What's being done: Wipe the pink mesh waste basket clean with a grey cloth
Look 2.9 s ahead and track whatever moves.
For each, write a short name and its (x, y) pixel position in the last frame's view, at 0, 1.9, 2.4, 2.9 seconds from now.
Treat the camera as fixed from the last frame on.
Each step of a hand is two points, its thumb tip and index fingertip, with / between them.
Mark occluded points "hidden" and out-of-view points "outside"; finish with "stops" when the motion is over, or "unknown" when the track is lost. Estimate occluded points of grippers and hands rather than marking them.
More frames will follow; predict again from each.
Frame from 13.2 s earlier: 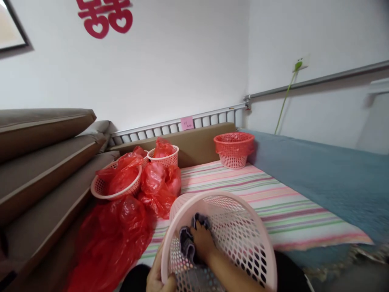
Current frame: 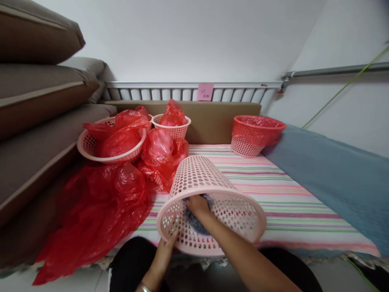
grey cloth: (198, 217) (197, 230) (197, 205) (194, 241)
left hand: (177, 227)/(175, 215) (176, 218)/(181, 219) (179, 227)/(186, 228) (176, 227)/(186, 223)
right hand: (187, 199)/(186, 191) (188, 210)/(186, 204) (190, 180)/(188, 176) (184, 244)/(180, 235)

